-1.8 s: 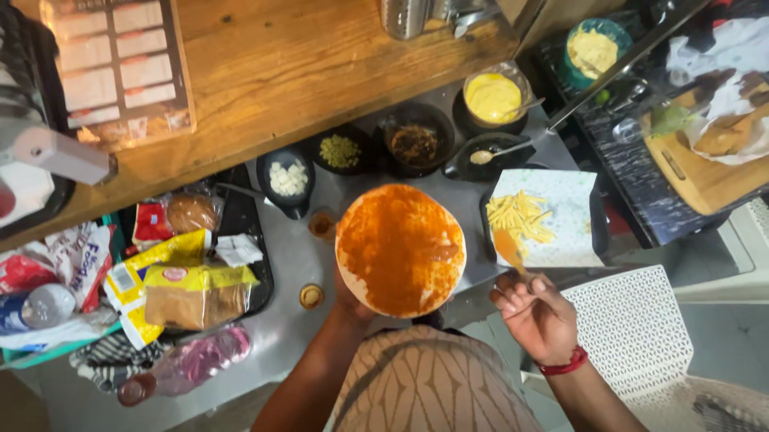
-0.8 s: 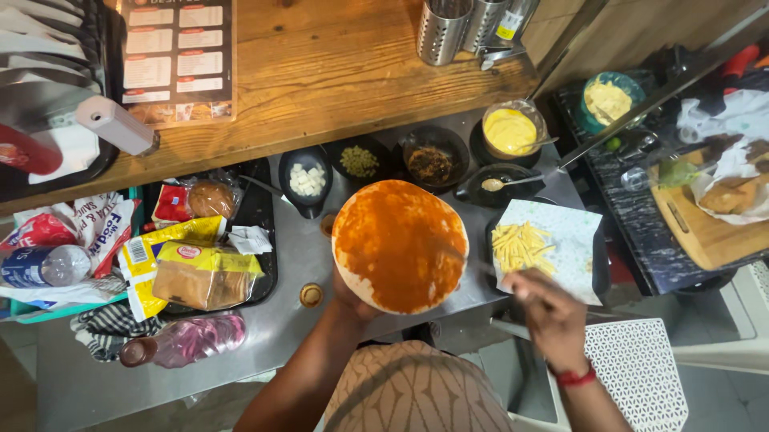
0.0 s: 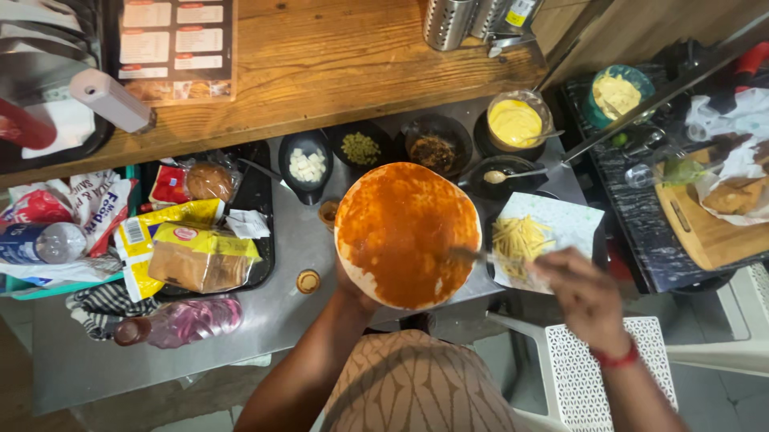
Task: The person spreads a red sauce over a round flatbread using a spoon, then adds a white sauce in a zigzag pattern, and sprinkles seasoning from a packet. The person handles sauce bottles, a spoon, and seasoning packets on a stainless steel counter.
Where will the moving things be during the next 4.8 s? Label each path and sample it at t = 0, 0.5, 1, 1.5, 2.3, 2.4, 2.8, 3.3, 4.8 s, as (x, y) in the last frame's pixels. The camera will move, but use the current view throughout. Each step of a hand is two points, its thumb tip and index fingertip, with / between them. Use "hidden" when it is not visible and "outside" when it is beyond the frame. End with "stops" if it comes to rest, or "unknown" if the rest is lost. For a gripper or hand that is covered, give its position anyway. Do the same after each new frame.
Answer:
round flatbread with red sauce: (407, 235) (402, 208) (398, 210) (412, 226) (422, 195) (424, 189) (415, 188) (412, 185) (399, 238)
metal butter knife: (495, 259) (439, 277) (446, 261) (474, 172) (477, 248) (482, 238) (470, 245) (397, 247) (516, 238)
left hand: (357, 219)/(396, 205) (358, 198)/(399, 179) (352, 201)/(394, 178) (358, 215)/(396, 198) (369, 183)/(417, 166) (363, 181)/(417, 163) (351, 182)/(410, 160) (344, 187)/(403, 156) (331, 218)/(385, 211)
right hand: (546, 275)/(529, 263) (489, 303)/(479, 285) (471, 298)/(465, 279) (528, 201)/(507, 191) (501, 296)/(497, 274) (502, 293)/(499, 272) (485, 283)/(479, 266) (438, 295)/(430, 282) (565, 271)/(558, 255)

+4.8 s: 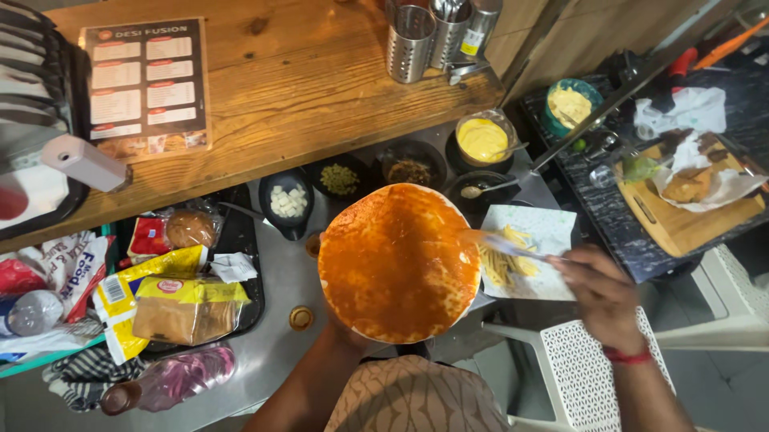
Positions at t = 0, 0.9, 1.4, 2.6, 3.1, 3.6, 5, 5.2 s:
round flatbread with red sauce: (399, 263) (394, 247) (396, 242) (395, 229) (419, 286) hidden hidden hidden
metal butter knife: (511, 248) (476, 264) (432, 302) (421, 297) (503, 241) (519, 233) (489, 231) (498, 190)
left hand: (330, 252)/(382, 238) (341, 247)/(383, 230) (331, 237)/(391, 221) (338, 235)/(397, 200) (353, 247)/(411, 233) unknown
right hand: (561, 274)/(552, 260) (535, 312)/(516, 292) (497, 330)/(477, 308) (467, 340)/(455, 318) (554, 274)/(545, 258) (572, 254)/(562, 241) (524, 214)/(510, 218) (536, 189)/(523, 188)

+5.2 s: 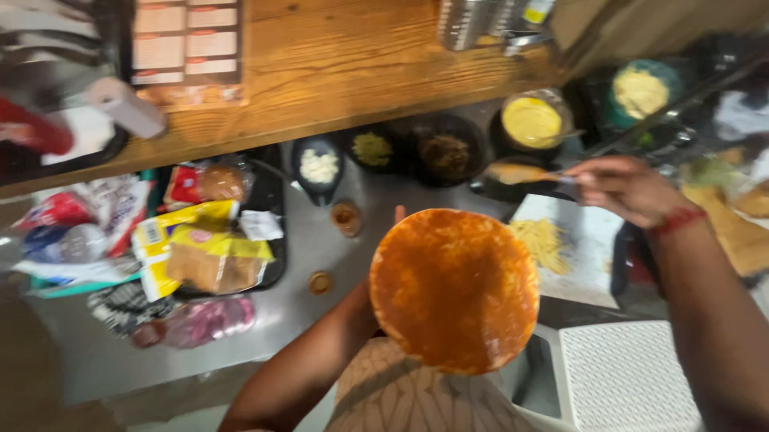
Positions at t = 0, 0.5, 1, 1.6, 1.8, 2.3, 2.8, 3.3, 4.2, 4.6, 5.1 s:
round flatbread with red sauce: hidden hidden (429, 236) (422, 257) stops
metal butter knife: (538, 175) (537, 209) (517, 199) (464, 232) (448, 239) (393, 220) (476, 303) (481, 284) (495, 295) (498, 321) (505, 339)
right hand: (582, 179)/(567, 177) (573, 259)/(569, 237) (517, 252)/(507, 242) (483, 257)/(476, 255) (470, 266)/(465, 260) (426, 233)/(422, 229) (464, 340)/(467, 339) (469, 316)/(472, 314) (518, 303)/(510, 303) (501, 335)/(499, 339) (511, 370)/(511, 371)

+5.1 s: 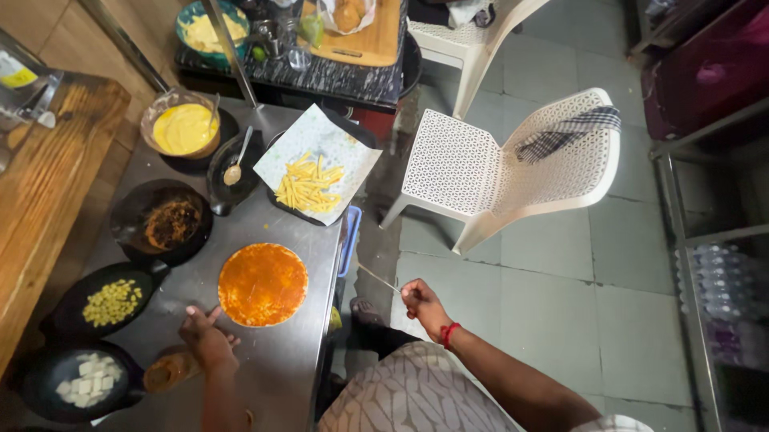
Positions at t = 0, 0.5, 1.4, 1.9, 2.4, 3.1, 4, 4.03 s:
metal butter knife: (377, 278) (356, 295) (296, 334) (312, 332) (295, 341) (314, 311) (375, 304) (367, 303)
left hand: (189, 308)/(199, 313) (223, 364)/(233, 358) outside outside outside outside outside outside
right hand: (402, 291)/(403, 292) (377, 309)/(364, 302) (334, 335)/(336, 331) (340, 338)/(344, 335) (324, 345)/(326, 341) (342, 331)/(345, 327) (387, 328)/(384, 335) (384, 329)/(379, 338)

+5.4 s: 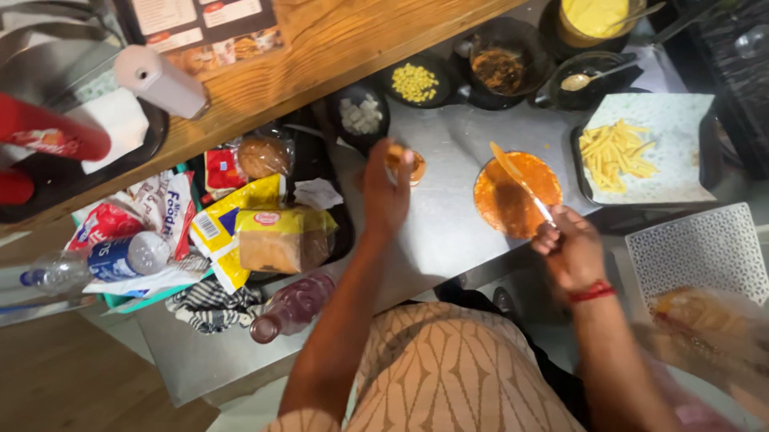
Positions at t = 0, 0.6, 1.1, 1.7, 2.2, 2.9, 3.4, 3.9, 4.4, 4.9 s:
metal butter knife: (524, 186) (522, 228) (531, 232) (528, 240) (533, 243) (553, 225) (544, 205) stops
small glass sauce jar: (407, 168) (411, 174) (421, 173) (398, 205) (395, 216) (413, 213) (380, 213) (490, 270) (401, 264) (363, 241)
gold jar lid: (394, 160) (414, 167) (423, 168) hidden hidden (416, 206) (384, 210) (507, 273) (407, 262) (360, 240)
left hand: (408, 159)/(389, 147) (424, 181)/(412, 164) (426, 181)/(421, 156) (417, 194)/(407, 180) (411, 203)/(396, 206) (442, 220)/(412, 183) (425, 216)/(416, 208) (523, 290)/(534, 253) (444, 280)/(422, 251) (423, 284)/(437, 282)
right hand: (557, 207)/(551, 212) (542, 249)/(532, 255) (542, 263)/(535, 266) (540, 276)/(531, 281) (550, 279)/(541, 285) (570, 253)/(563, 260) (617, 248)/(613, 248) (524, 296)/(517, 260) (464, 306)/(467, 256) (477, 310)/(479, 270)

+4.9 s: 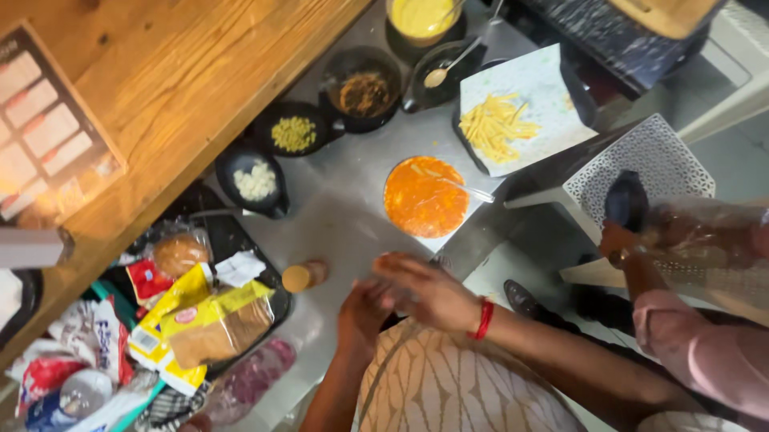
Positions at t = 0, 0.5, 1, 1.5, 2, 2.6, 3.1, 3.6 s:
metal butter knife: (457, 185) (457, 185) (457, 185) (457, 174) (461, 164) (340, 114) (294, 145) (313, 130)
left hand: (356, 292)/(373, 284) (423, 299)/(432, 273) (352, 281)/(393, 275) (314, 323)/(340, 313) (340, 303)/(351, 296) (313, 355)/(326, 344) (287, 388)/(302, 374) (279, 378)/(294, 364)
right hand: (389, 306)/(381, 267) (444, 277)/(429, 271) (456, 257)/(458, 247) (484, 186)/(489, 185) (505, 172)/(503, 171) (380, 144)/(376, 134) (321, 170)/(316, 160) (354, 154)/(351, 146)

